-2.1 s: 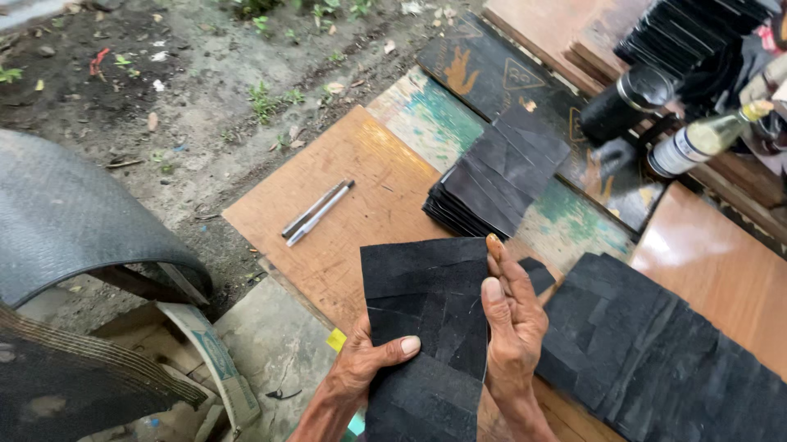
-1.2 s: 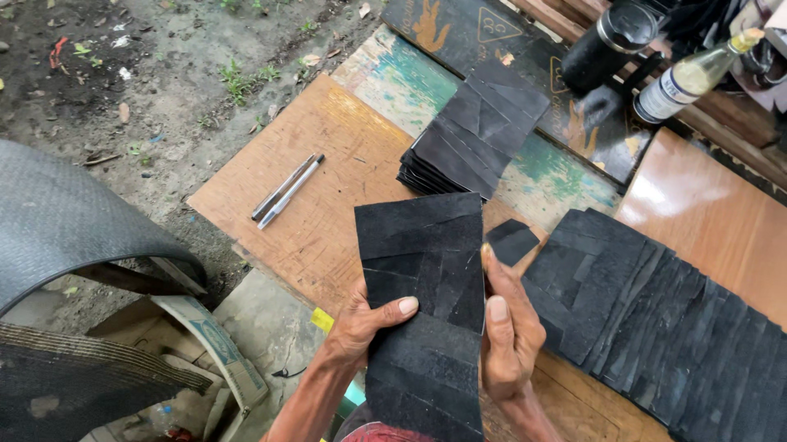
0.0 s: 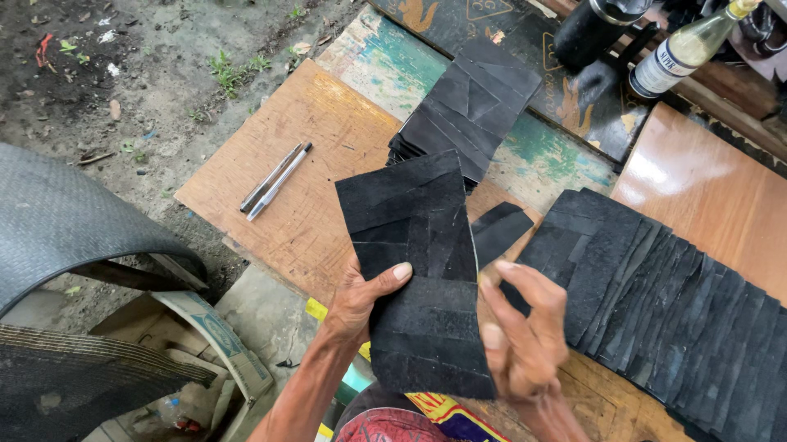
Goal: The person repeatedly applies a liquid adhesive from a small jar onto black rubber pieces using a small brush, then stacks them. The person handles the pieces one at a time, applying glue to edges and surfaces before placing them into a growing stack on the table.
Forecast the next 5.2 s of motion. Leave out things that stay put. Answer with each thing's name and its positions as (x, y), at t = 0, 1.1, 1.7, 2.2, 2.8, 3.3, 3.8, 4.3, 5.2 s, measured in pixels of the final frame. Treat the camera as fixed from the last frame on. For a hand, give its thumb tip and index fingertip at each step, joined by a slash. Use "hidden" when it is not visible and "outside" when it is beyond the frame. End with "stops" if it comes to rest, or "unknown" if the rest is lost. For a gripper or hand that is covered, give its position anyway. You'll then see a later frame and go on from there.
black patchwork rubber panel: (421, 273) (428, 307) (350, 249) (318, 243) (365, 230) (386, 231) (387, 222) (388, 223) (404, 219)
left hand: (406, 271)/(405, 240) (419, 300)/(424, 258) (334, 250)/(335, 222) (301, 280)/(304, 225) (365, 267)/(365, 232) (387, 272)/(386, 238) (389, 261)/(385, 228) (391, 264)/(387, 229) (405, 255)/(401, 225)
right hand: (490, 318)/(487, 284) (511, 271)/(503, 215) (480, 288)/(464, 258) (404, 253)/(390, 238) (457, 273)/(448, 224) (468, 308)/(468, 260) (461, 316)/(473, 274) (462, 316)/(478, 286) (477, 317)/(508, 292)

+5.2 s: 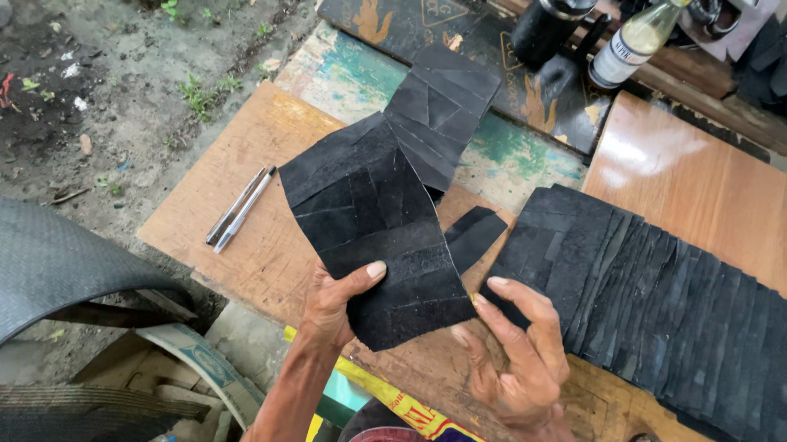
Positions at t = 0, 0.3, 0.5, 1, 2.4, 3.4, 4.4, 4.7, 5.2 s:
black patchwork rubber panel: (374, 233) (373, 228) (390, 228) (394, 222) (498, 293) (546, 263) stops
small glass glue jar: (359, 254) (359, 254) (359, 254) (359, 254) (359, 254) (359, 254) (587, 414) (609, 426) (591, 402)
narrow black rubber strip: hidden hidden hidden hidden hidden hidden (479, 254) (451, 263) (433, 253)
bunch of black rubber strips: (471, 241) (471, 241) (471, 241) (471, 241) (471, 241) (471, 241) (472, 264) (453, 274) (433, 272)
left hand: (379, 270)/(373, 239) (377, 266)/(373, 235) (390, 264)/(389, 232) (393, 256)/(393, 229) (484, 311)/(479, 256) (474, 256)/(475, 212) (466, 288)/(466, 248) (449, 286)/(445, 242) (417, 264)/(412, 250)
right hand: (454, 325)/(480, 297) (514, 355)/(499, 317) (513, 358)/(488, 293) (524, 367)/(492, 306) (707, 319)/(748, 285) (586, 304)/(609, 250) (561, 421)/(672, 398) (589, 430)/(703, 427) outside/(609, 399)

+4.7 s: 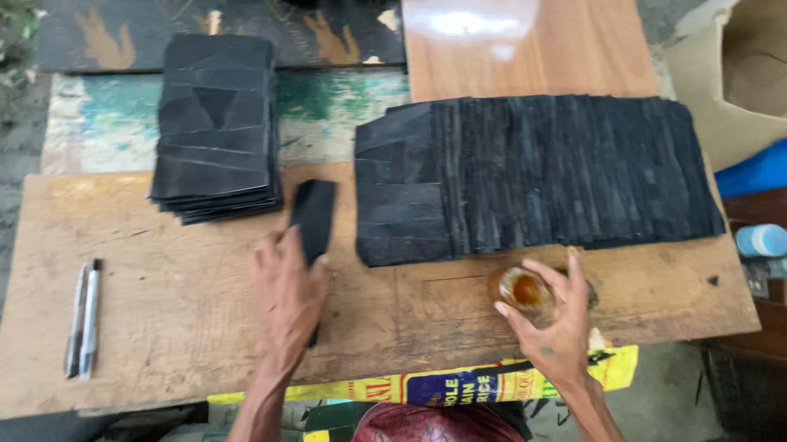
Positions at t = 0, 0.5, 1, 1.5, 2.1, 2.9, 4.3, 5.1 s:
small glass glue jar: (519, 290) (497, 279) stops
narrow black rubber strip: (311, 239) (288, 241) (280, 252) (273, 260) (380, 305) (472, 314) (471, 309) (458, 280)
bunch of black rubber strips: (310, 252) (277, 267) stops
left hand: (323, 261)/(293, 224) (277, 262)/(266, 252) (290, 285)/(274, 260) (266, 283)/(273, 263) (378, 295)/(373, 271) (482, 322)/(476, 239) (484, 309)/(476, 225) (471, 268)/(443, 186)
right hand: (502, 306)/(577, 249) (531, 309)/(499, 273) (540, 317)/(509, 289) (540, 318)/(513, 290) (536, 318)/(513, 285) (508, 265)/(510, 222) (514, 251)/(505, 208) (492, 306)/(481, 274)

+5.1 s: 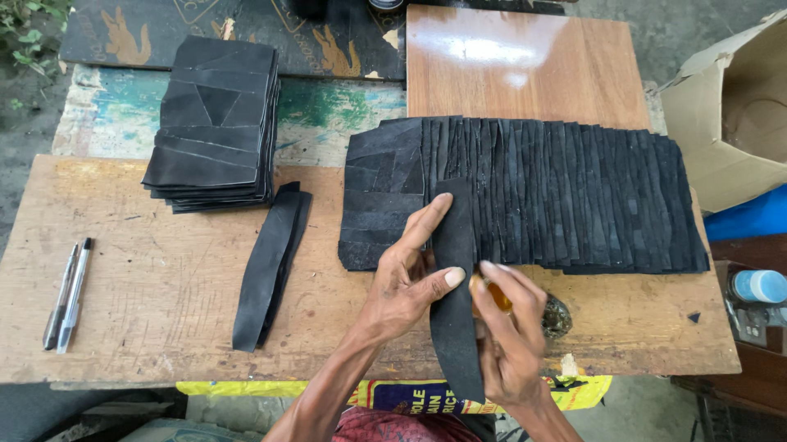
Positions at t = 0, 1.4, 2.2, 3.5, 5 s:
narrow black rubber strip: (454, 290) (464, 257) (446, 228) (426, 219) (460, 277)
left hand: (466, 279)/(448, 198) (472, 296)/(462, 208) (463, 289)/(447, 199) (451, 274)/(414, 182) (460, 316)/(454, 240)
right hand: (485, 320)/(477, 287) (505, 296)/(492, 263) (485, 329)/(493, 258) (506, 315)/(481, 294) (497, 280)/(483, 239)

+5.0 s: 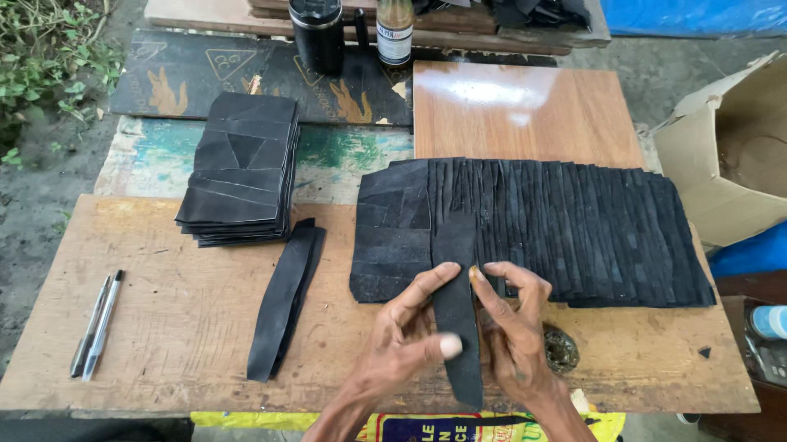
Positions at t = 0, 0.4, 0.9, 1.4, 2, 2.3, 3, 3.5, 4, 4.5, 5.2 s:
narrow black rubber strip: (456, 309) (455, 323) (455, 341) (453, 328) (457, 333) (454, 329) (449, 346) (413, 282) (429, 317) (451, 340) (403, 237)
left hand: (455, 346)/(451, 274) (455, 346)/(454, 260) (435, 377)/(464, 283) (444, 360)/(457, 262) (456, 362)/(457, 264) (451, 355)/(452, 256) (426, 376)/(462, 287) (410, 308)/(411, 234) (435, 322)/(438, 251) (453, 354)/(467, 276) (403, 251)/(394, 187)
right hand: (493, 312)/(476, 272) (501, 306)/(479, 270) (506, 279)/(507, 244) (503, 309)/(484, 290) (519, 303)/(492, 283) (508, 300)/(486, 283) (531, 259)/(505, 233) (517, 362)/(499, 333) (524, 328)/(511, 311) (500, 294)/(504, 246) (544, 346)/(513, 322)

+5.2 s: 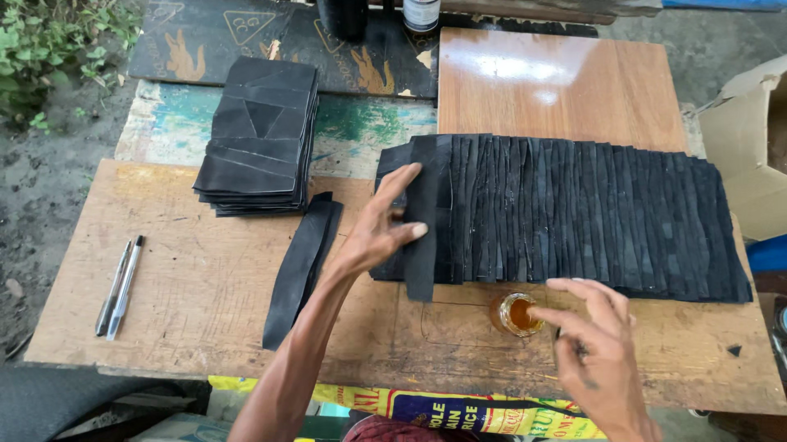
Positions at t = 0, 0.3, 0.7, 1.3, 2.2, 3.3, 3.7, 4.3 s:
narrow black rubber strip: (424, 217) (432, 206) (391, 234) (371, 278) (426, 209) stops
black patchwork rubber panel with triangle patch: (257, 125) (257, 125) (257, 125) (257, 125) (257, 125) (259, 125) (261, 138) (320, 167)
left hand: (423, 232)/(417, 164) (435, 214)/(428, 155) (390, 246)/(388, 186) (371, 296)/(362, 230) (400, 194)/(382, 139) (251, 174)/(224, 153) (245, 168)/(229, 137) (271, 191)/(240, 174)
right hand: (566, 338)/(536, 312) (556, 355)/(524, 323) (558, 353)/(527, 326) (562, 342)/(533, 319) (568, 331)/(534, 313) (560, 344)/(524, 314) (554, 358)/(517, 323) (556, 343)/(519, 309)

